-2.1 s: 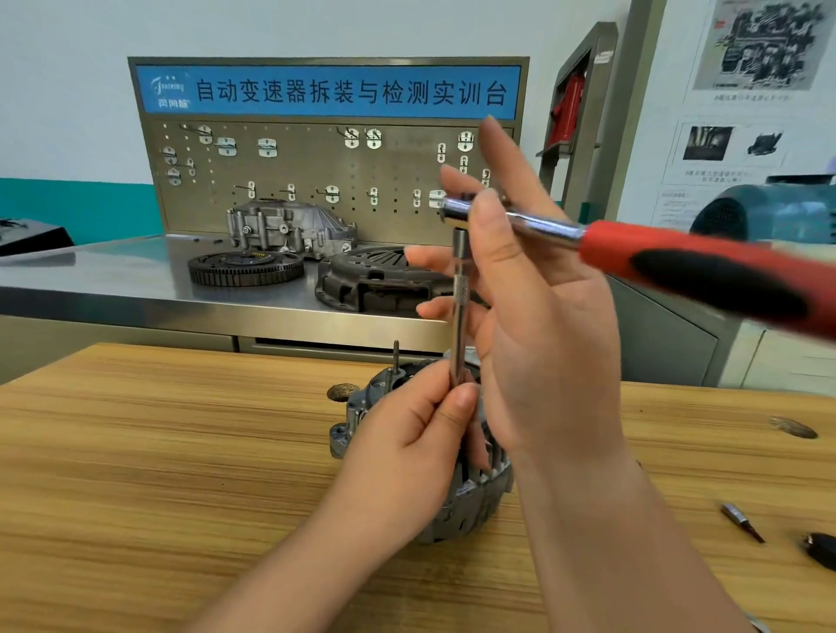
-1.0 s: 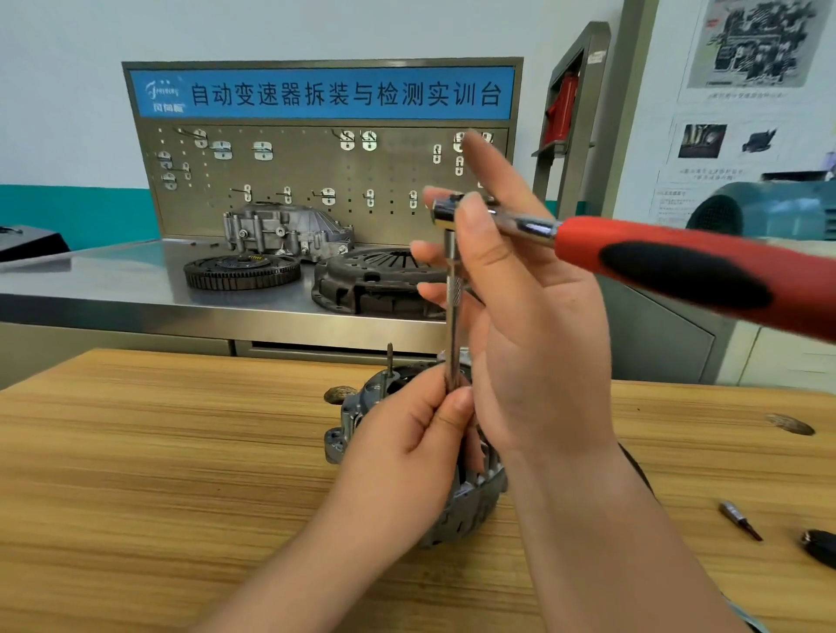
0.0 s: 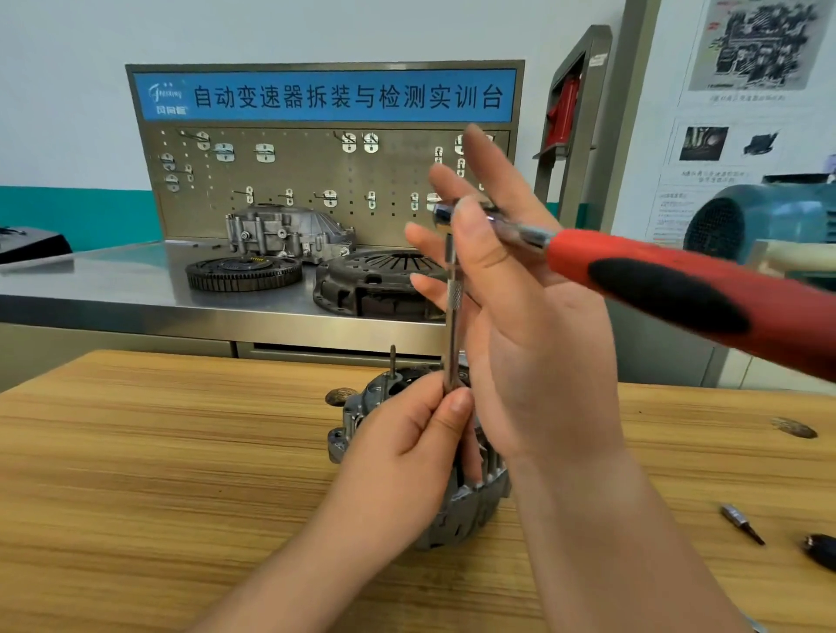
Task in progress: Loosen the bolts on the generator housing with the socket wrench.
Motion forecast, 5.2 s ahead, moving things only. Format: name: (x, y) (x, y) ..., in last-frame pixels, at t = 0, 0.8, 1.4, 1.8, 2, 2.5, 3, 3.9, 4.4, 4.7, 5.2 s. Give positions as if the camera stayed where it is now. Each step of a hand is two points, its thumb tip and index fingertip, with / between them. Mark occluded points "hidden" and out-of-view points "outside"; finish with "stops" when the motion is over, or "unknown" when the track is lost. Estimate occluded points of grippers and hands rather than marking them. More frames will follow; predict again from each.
left hand: (467, 384)/(487, 423) (477, 384)/(489, 428) (464, 384)/(486, 415) (468, 385)/(492, 405) (470, 380)/(492, 407) (476, 378)/(489, 416) (474, 379)/(496, 408) (468, 382)/(487, 419) (471, 383)/(488, 414) (469, 393)/(495, 412) (467, 389)/(489, 409)
right hand: (447, 206)/(440, 120) (510, 189)/(440, 179) (451, 211)/(439, 142) (483, 204)/(438, 174) (461, 211)/(454, 132) (452, 215)/(425, 170) (454, 222)/(436, 179) (452, 206)/(443, 139) (446, 216)/(448, 139) (503, 199)/(448, 166) (495, 206)/(444, 177)

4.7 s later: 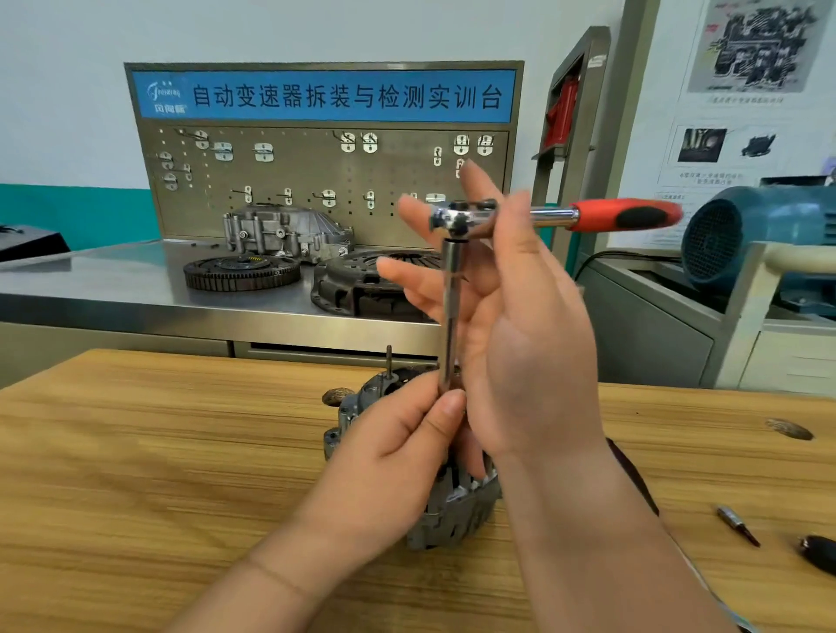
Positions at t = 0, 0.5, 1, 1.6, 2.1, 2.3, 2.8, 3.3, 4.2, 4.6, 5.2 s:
red-handled ratchet socket wrench with extension bar: (456, 219) (452, 218) (456, 219) (432, 217) (437, 218) (445, 219) (439, 218) (444, 216) (432, 221) (459, 223) (431, 221)
left hand: (464, 394)/(490, 413) (462, 390)/(484, 409) (458, 388)/(482, 414) (465, 381)/(480, 411) (460, 385)/(483, 410) (467, 381)/(479, 420) (455, 382)/(483, 419) (467, 371)/(486, 399) (459, 383)/(485, 407) (462, 389)/(488, 404) (462, 371)/(485, 401)
right hand: (498, 200)/(444, 166) (490, 207)/(439, 177) (498, 204)/(430, 188) (459, 213)/(436, 164) (463, 213)/(445, 155) (468, 204)/(445, 142) (465, 206)/(437, 150) (441, 216)/(439, 141) (448, 216)/(430, 158) (502, 197)/(426, 177) (462, 209)/(420, 172)

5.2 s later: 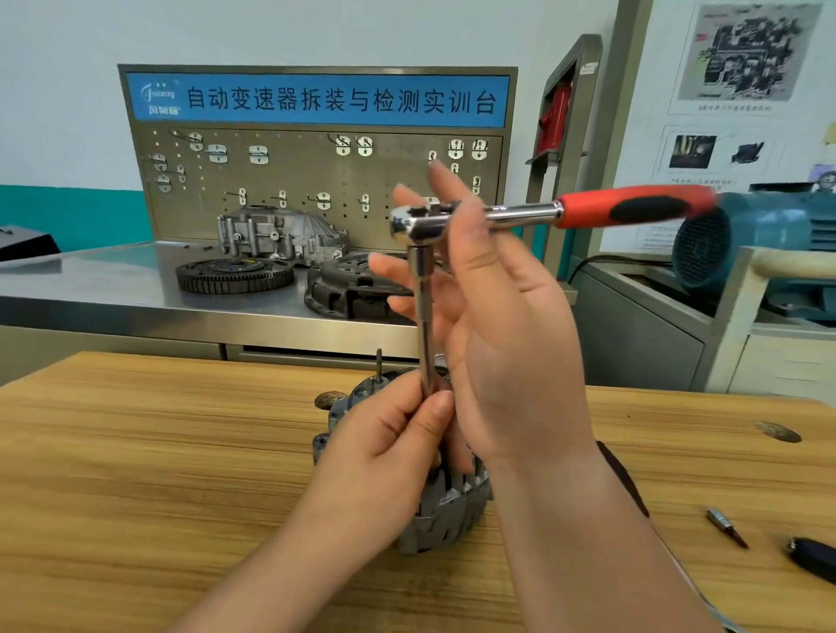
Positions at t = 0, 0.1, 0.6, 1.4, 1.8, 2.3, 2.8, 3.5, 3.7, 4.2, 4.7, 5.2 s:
red-handled ratchet socket wrench with extension bar: (419, 224) (425, 220) (429, 223) (449, 223) (439, 222) (443, 219) (443, 219) (439, 224) (434, 218) (438, 221) (439, 221) (422, 224)
left hand: (451, 373)/(474, 404) (454, 371)/(477, 413) (452, 377)/(473, 421) (455, 385)/(484, 405) (456, 381)/(476, 404) (450, 377)/(469, 414) (458, 374)/(480, 408) (438, 385)/(468, 422) (451, 391)/(472, 418) (447, 392)/(473, 413) (457, 384)/(473, 408) (443, 385)/(460, 442)
right hand: (449, 213)/(407, 175) (425, 225)/(422, 143) (428, 210)/(421, 126) (505, 202)/(436, 181) (466, 208)/(441, 151) (450, 200)/(444, 123) (449, 213)/(455, 126) (479, 213)/(425, 178) (437, 212)/(431, 147) (443, 205)/(430, 140) (440, 213)/(439, 136) (420, 220)/(417, 149)

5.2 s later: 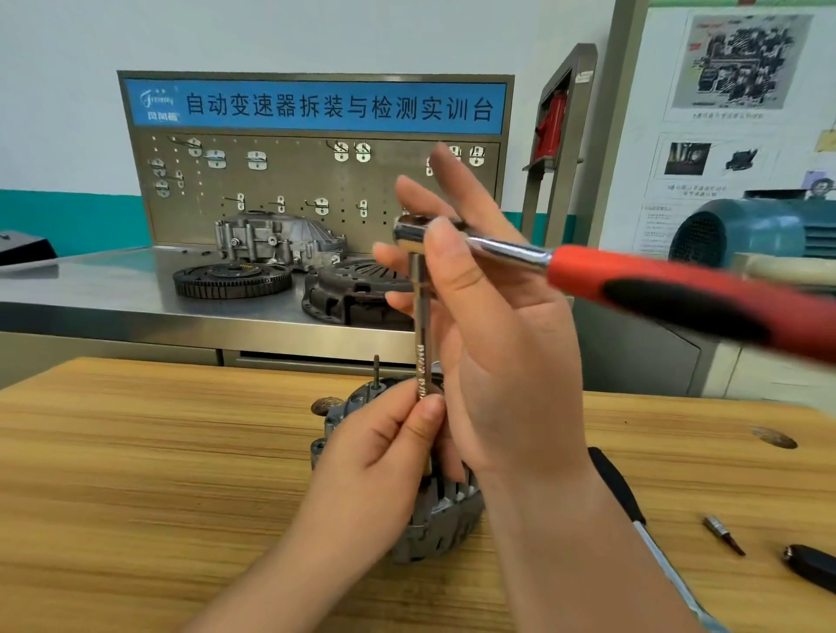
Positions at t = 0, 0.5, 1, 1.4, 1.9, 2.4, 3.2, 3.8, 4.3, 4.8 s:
red-handled ratchet socket wrench with extension bar: (417, 234) (421, 234) (417, 233) (413, 238) (427, 234) (430, 237) (465, 211) (324, 115) (305, 122) (285, 136)
long dark bolt: hidden hidden hidden hidden hidden hidden hidden hidden (409, 441) outside
left hand: (438, 393)/(455, 451) (433, 390)/(463, 434) (433, 391)/(458, 431) (443, 393)/(463, 420) (437, 398)/(463, 408) (438, 399)/(468, 425) (423, 379)/(456, 419) (296, 302)/(312, 366) (277, 299)/(291, 367) (287, 331)/(279, 373)
right hand: (414, 231)/(411, 161) (417, 226)/(419, 161) (412, 229)/(408, 162) (450, 224)/(390, 196) (461, 226)/(407, 185) (475, 219)/(407, 183) (520, 201)/(411, 219) (369, 458)/(423, 460) (432, 366)/(436, 386) (539, 583)/(542, 575)

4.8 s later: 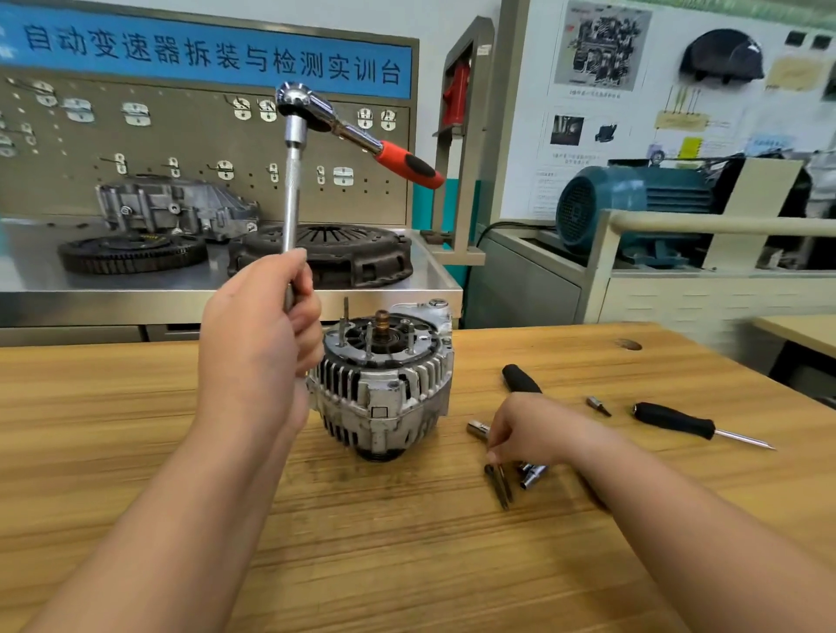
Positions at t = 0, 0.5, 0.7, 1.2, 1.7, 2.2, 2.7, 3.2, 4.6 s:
red-handled ratchet socket wrench with extension bar: (298, 103) (297, 110) (300, 113) (331, 125) (341, 150) (400, 191) (392, 196) (392, 197) (409, 196)
silver generator housing: (384, 384) (384, 384) (384, 384) (387, 384) (401, 392) (396, 394) (398, 385) stops
left hand: (300, 263)/(301, 295) (300, 261)/(298, 300) (300, 261)/(302, 303) (310, 265)/(316, 309) (376, 288)/(403, 307) (411, 305)/(437, 307) (415, 309)/(431, 320) (406, 316)/(417, 322) (411, 334)/(401, 350)
right hand: (484, 454)/(485, 451) (476, 352)/(466, 340) (467, 340)/(446, 286) (467, 328)/(433, 303) (456, 378)/(442, 351) (451, 390)/(434, 360) (425, 232)/(389, 254) (409, 175)/(391, 157) (430, 189)/(427, 177)

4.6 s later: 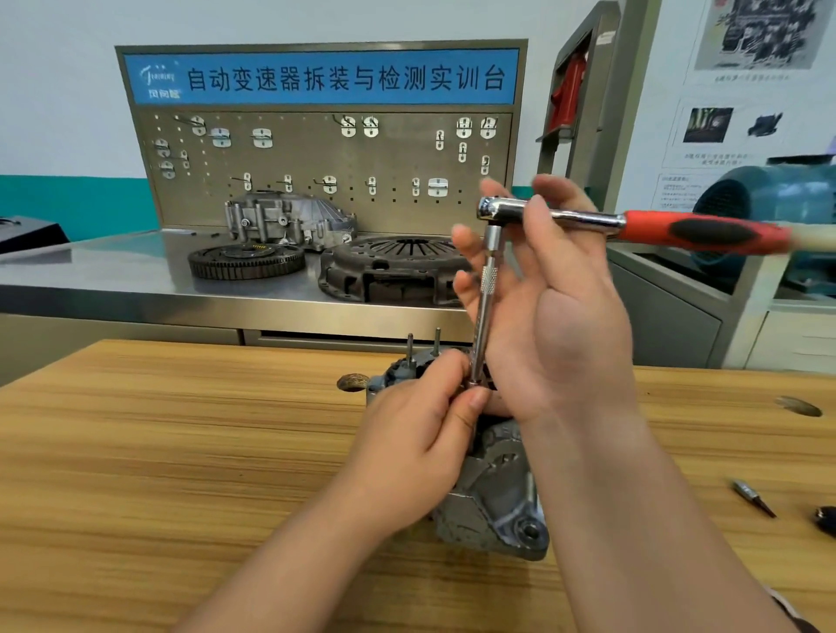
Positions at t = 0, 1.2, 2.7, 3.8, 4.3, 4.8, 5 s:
red-handled ratchet socket wrench with extension bar: (498, 211) (495, 214) (507, 214) (517, 215) (508, 214) (484, 214) (508, 209)
left hand: (489, 388)/(474, 404) (500, 379)/(512, 381) (506, 380)/(522, 388) (515, 397)/(525, 410) (507, 393)/(505, 406) (505, 385)/(496, 408) (511, 386)/(502, 410)
right hand: (527, 201)/(524, 186) (513, 189)/(490, 139) (556, 180)/(494, 142) (563, 175)/(467, 166) (559, 185)/(484, 162) (528, 192)/(494, 154) (514, 200)/(524, 116)

